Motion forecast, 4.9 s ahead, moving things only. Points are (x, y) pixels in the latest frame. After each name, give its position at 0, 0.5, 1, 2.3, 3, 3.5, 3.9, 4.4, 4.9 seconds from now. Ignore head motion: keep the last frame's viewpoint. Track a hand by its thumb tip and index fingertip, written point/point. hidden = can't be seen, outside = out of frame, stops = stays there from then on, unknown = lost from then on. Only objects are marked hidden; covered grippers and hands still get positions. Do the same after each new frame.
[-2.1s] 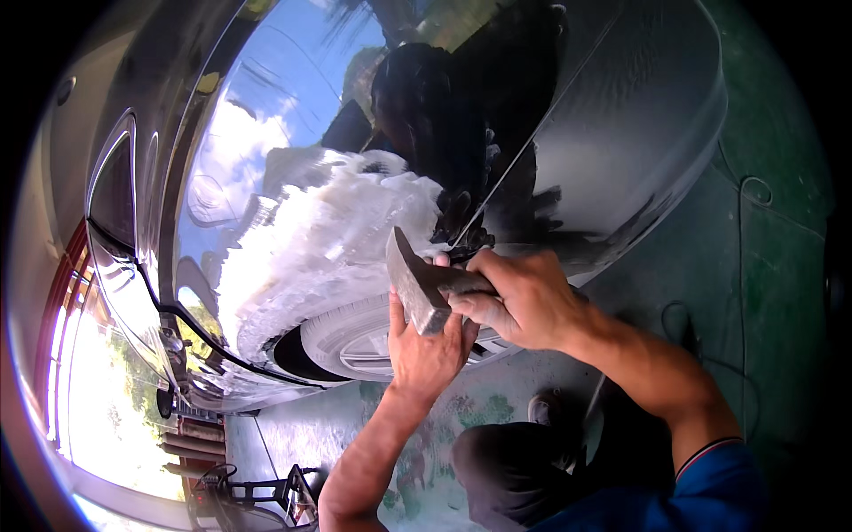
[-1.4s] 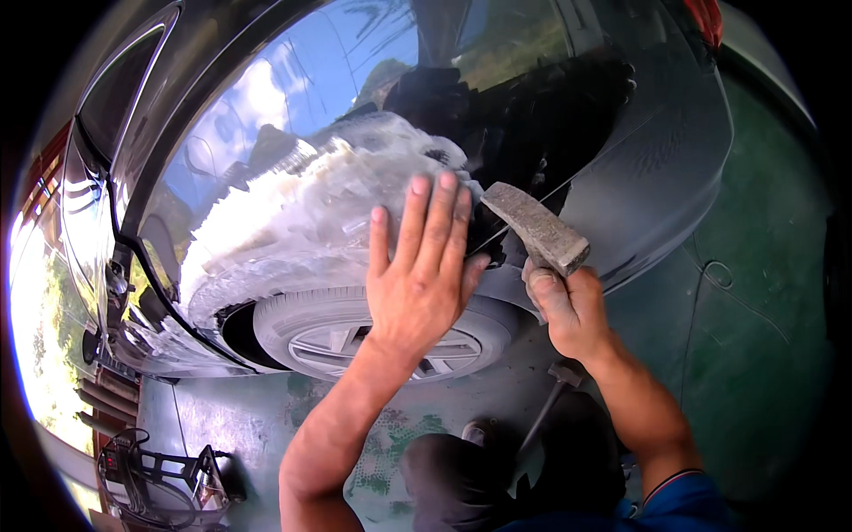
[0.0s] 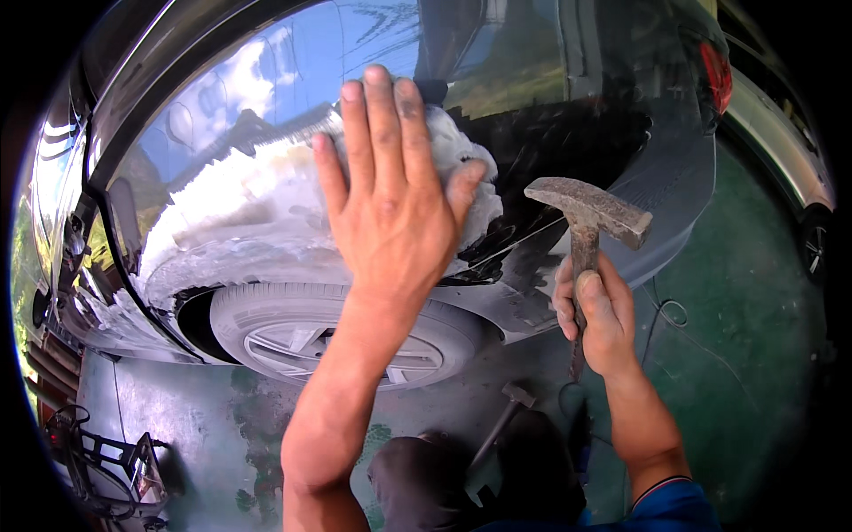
dusty cross-peen hammer: (584, 229) (566, 242) (602, 284) (562, 335) (571, 340) (502, 340) (391, 249) (392, 245) (414, 267)
left hand: (480, 168)/(411, 91) (513, 273)/(481, 220) (407, 85)/(314, 29) (462, 239)/(417, 172) (505, 266)/(466, 208) (436, 21)/outside (442, 20)/outside (435, 20)/outside (429, 18)/outside
right hand: (586, 271)/(562, 277) (540, 280)/(543, 264) (586, 326)/(575, 319) (563, 372)/(554, 374) (567, 376)/(550, 382) (517, 379)/(515, 353) (437, 324)/(456, 312) (438, 314)/(456, 303) (460, 319)/(469, 311)

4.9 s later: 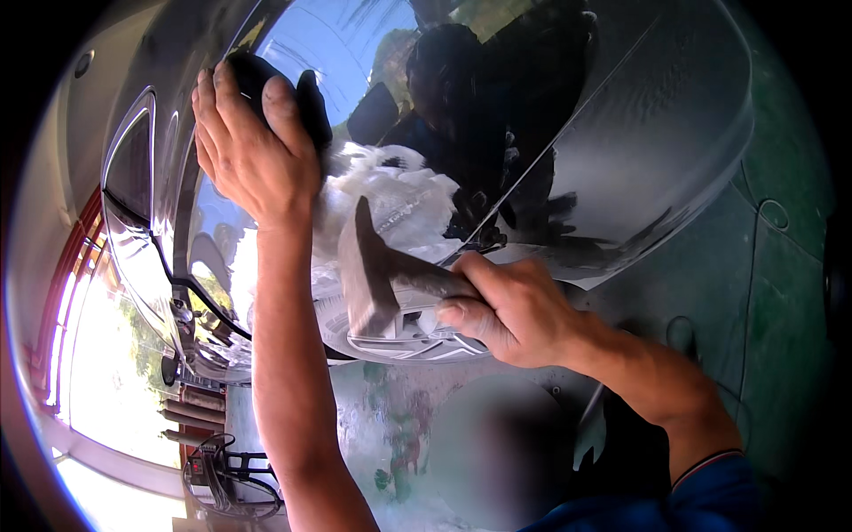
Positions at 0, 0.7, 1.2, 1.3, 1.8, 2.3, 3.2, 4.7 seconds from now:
dusty cross-peen hammer: (387, 269) (410, 267) (439, 232) (453, 256) (575, 258) (479, 177) (409, 243) (352, 237)
left hand: (283, 78)/(226, 61) (277, 79)/(228, 61) (277, 79)/(231, 62) (279, 79)/(233, 62) (495, 198)/(411, 151) (439, 198)/(361, 168) (453, 236)/(409, 204) (446, 230)/(390, 203)
right hand: (435, 304)/(465, 288) (456, 301)/(480, 285) (474, 281)/(498, 279) (492, 293)/(514, 292) (574, 312)/(573, 322) (502, 249)/(504, 249) (432, 274)/(460, 254) (402, 285)/(439, 264)

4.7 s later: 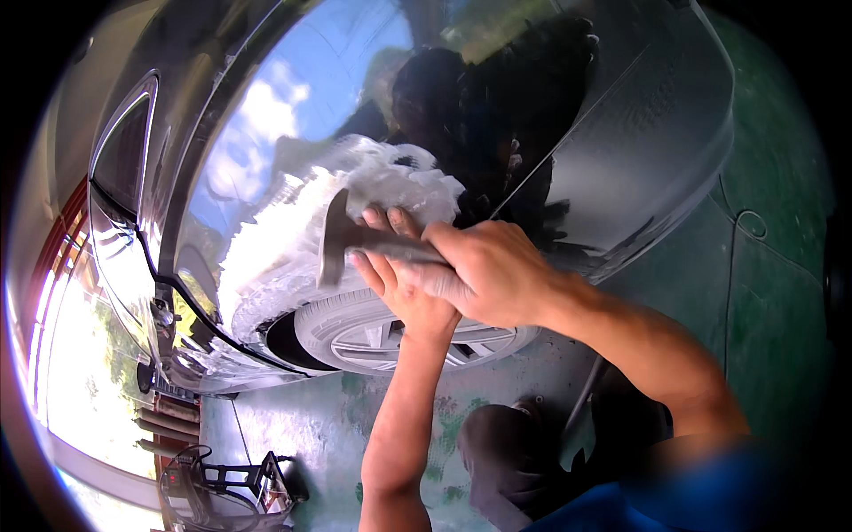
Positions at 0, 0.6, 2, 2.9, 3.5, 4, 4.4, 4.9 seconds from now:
dusty cross-peen hammer: (357, 238) (355, 258) (542, 206) (424, 153) (386, 246) (391, 266) (403, 253) (569, 253)
left hand: (443, 238)/(390, 209) (445, 245)/(395, 214) (510, 236)/(459, 190) (514, 244)/(482, 204) (500, 257)/(476, 211) (496, 259)/(469, 213) (489, 256)/(465, 212) (461, 206)/(395, 160)
right hand: (407, 287)/(441, 268) (418, 288)/(450, 271) (545, 261)/(536, 258) (426, 225)/(448, 211) (435, 271)/(453, 239) (442, 292)/(467, 261) (461, 278)/(478, 255) (563, 301)/(572, 296)

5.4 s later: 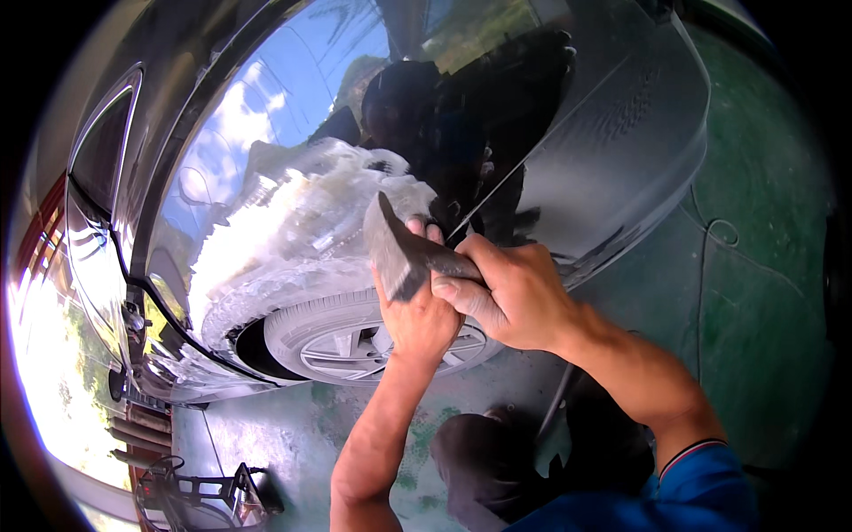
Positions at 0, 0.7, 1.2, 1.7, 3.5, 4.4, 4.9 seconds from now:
dusty cross-peen hammer: (409, 251) (584, 235) (408, 215) (373, 232) (336, 286) (393, 255) (345, 277)
left hand: (452, 271)/(433, 229) (334, 208)/(262, 185) (420, 259)/(350, 234) (428, 263)/(372, 234) (426, 280)/(376, 252) (426, 277)/(371, 251) (392, 280)/(336, 256)
right hand: (441, 279)/(463, 266) (575, 277)/(569, 290) (428, 269)/(440, 264) (392, 277)/(407, 257) (379, 307)/(403, 281) (414, 283)/(444, 266) (384, 300)/(397, 281)

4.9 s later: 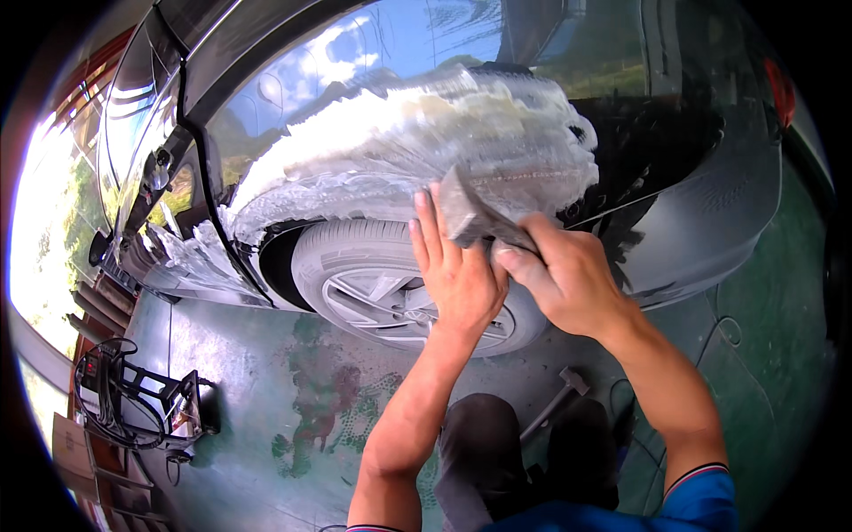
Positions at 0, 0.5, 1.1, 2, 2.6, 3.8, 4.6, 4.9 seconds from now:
dusty cross-peen hammer: (473, 215) (420, 207) (415, 226) (642, 191) (591, 247) (454, 223) (478, 242) (397, 229)
left hand: (495, 241)/(458, 192) (509, 250)/(473, 199) (501, 246)/(468, 201) (469, 136)/(385, 102) (405, 175)/(343, 134) (367, 188)/(347, 141) (423, 222)/(396, 159) (310, 141)/(270, 103)
right hand: (510, 254)/(521, 242) (463, 250)/(492, 234) (464, 261)/(490, 243) (642, 237)/(622, 251) (577, 294)/(562, 287) (431, 256)/(454, 244) (448, 277)/(460, 270) (397, 268)/(419, 255)

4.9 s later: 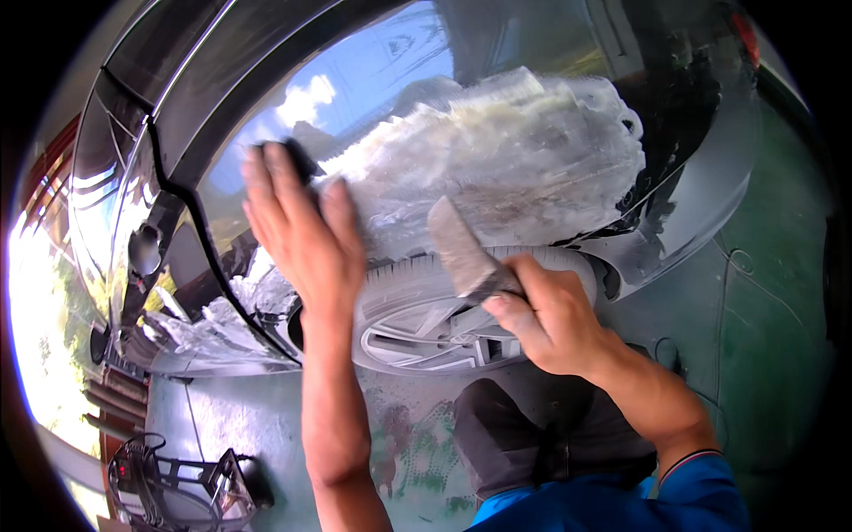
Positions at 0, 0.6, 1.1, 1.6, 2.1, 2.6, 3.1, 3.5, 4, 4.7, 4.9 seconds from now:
dusty cross-peen hammer: (470, 261) (380, 298) (388, 277) (368, 248) (477, 293) (557, 193) (509, 174) (498, 201) (458, 194) (549, 159) (543, 165)
left hand: (339, 180)/(276, 142) (309, 137)/(249, 106) (308, 139)/(248, 109) (305, 139)/(247, 108) (337, 147)/(279, 104) (445, 202)/(399, 141) (422, 192)/(374, 139) (425, 194)/(375, 138) (417, 197)/(362, 143) (526, 243)/(508, 184) (526, 243)/(511, 184)
right hand: (486, 303)/(498, 282) (418, 323)/(440, 292) (424, 309)/(440, 285) (408, 305)/(430, 280) (499, 329)/(504, 312) (547, 253)/(555, 252) (513, 239)/(534, 224) (506, 247)/(535, 236) (497, 244)/(523, 232) (552, 220)/(564, 214) (541, 219)/(558, 214)

